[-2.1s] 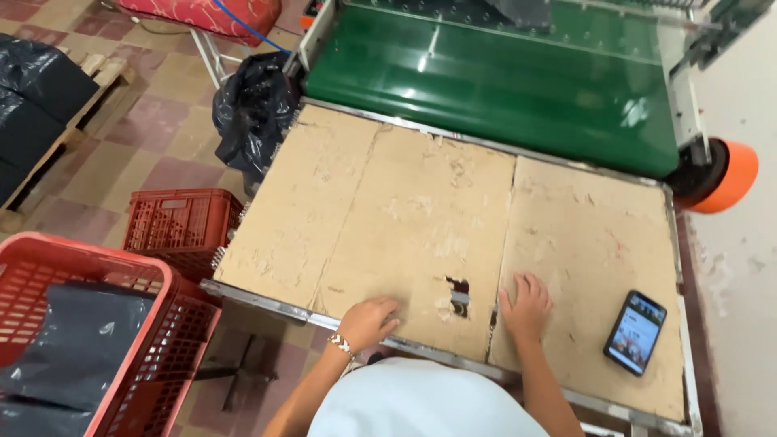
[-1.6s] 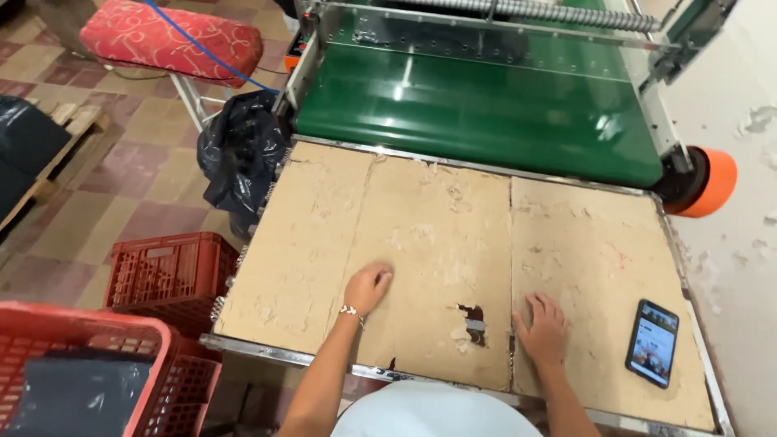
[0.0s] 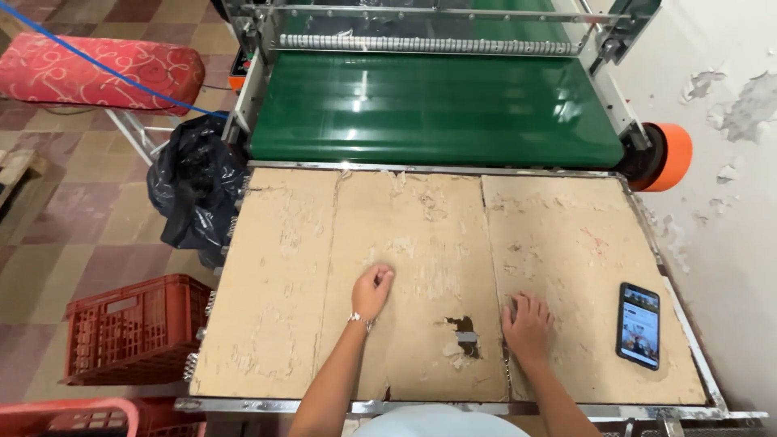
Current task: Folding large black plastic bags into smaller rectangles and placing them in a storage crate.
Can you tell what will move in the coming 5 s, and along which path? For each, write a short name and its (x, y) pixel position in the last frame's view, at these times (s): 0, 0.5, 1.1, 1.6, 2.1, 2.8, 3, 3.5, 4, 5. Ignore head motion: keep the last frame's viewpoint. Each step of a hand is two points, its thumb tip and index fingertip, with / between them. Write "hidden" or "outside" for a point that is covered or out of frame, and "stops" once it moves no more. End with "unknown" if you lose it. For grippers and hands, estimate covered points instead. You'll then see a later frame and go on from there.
large black plastic bag: (374, 22) (374, 22) (380, 112) (366, 259) (400, 289) (397, 232) (396, 229) (389, 247) (384, 252) (371, 219)
left hand: (390, 273)/(391, 276) (394, 193)/(392, 198) (342, 193)/(353, 193) (287, 337)/(300, 321) (295, 184)/(290, 163) (268, 328)/(254, 334) (262, 304)/(255, 309) (244, 357)/(234, 357) (407, 286)/(394, 253) (397, 280)/(389, 257)
right hand: (507, 309)/(514, 300) (505, 309)/(513, 299) (507, 312)/(516, 303) (516, 284)/(539, 268) (591, 387)/(581, 372) (516, 316)/(527, 312) (523, 288)/(531, 290) (553, 340)/(558, 332) (468, 253)/(488, 230) (385, 244)/(389, 243)

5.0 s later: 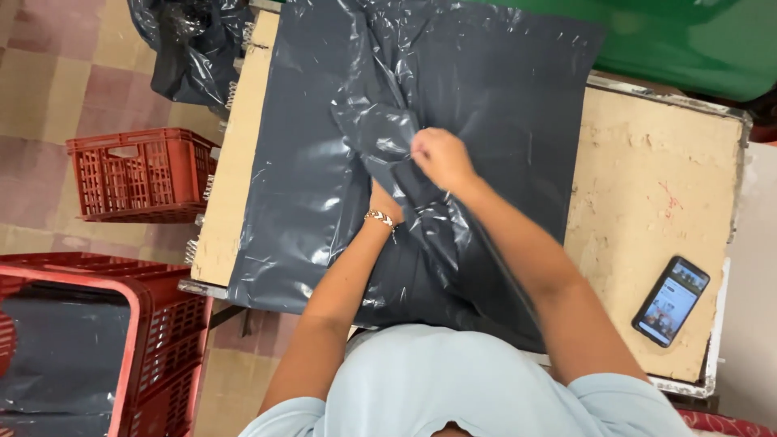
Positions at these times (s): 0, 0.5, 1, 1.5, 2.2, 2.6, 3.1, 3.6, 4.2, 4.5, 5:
large black plastic bag: (407, 164) (413, 167) (420, 160) (420, 156) (410, 192) (411, 213) (419, 210) (447, 209) (438, 212) (440, 218) (439, 209)
left hand: (420, 194)/(415, 164) (431, 186)/(421, 151) (343, 129)/(332, 92) (397, 119)/(392, 102) (237, 74)/(288, 92) (338, 101)/(340, 82) (302, 89)/(298, 83) (278, 148)/(284, 147) (295, 240)/(294, 237) (416, 255)/(422, 222) (341, 214)/(313, 182)
right hand: (414, 151)/(419, 151) (538, 118)/(535, 99) (525, 128)/(555, 104) (561, 69)/(593, 57) (573, 178)/(567, 163) (536, 135)/(541, 112) (567, 127)/(572, 119) (612, 213)/(614, 212) (558, 270)/(547, 252) (422, 256)/(439, 217) (532, 235)/(574, 214)

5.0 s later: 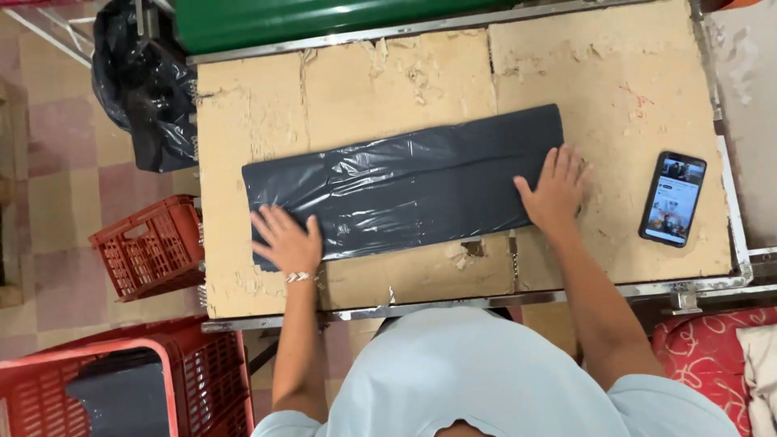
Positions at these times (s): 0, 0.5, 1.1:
left hand: (321, 219)/(286, 198) (360, 195)/(331, 156) (342, 269)/(340, 262)
right hand: (506, 180)/(538, 146) (468, 153)/(490, 117) (379, 275)/(375, 232)

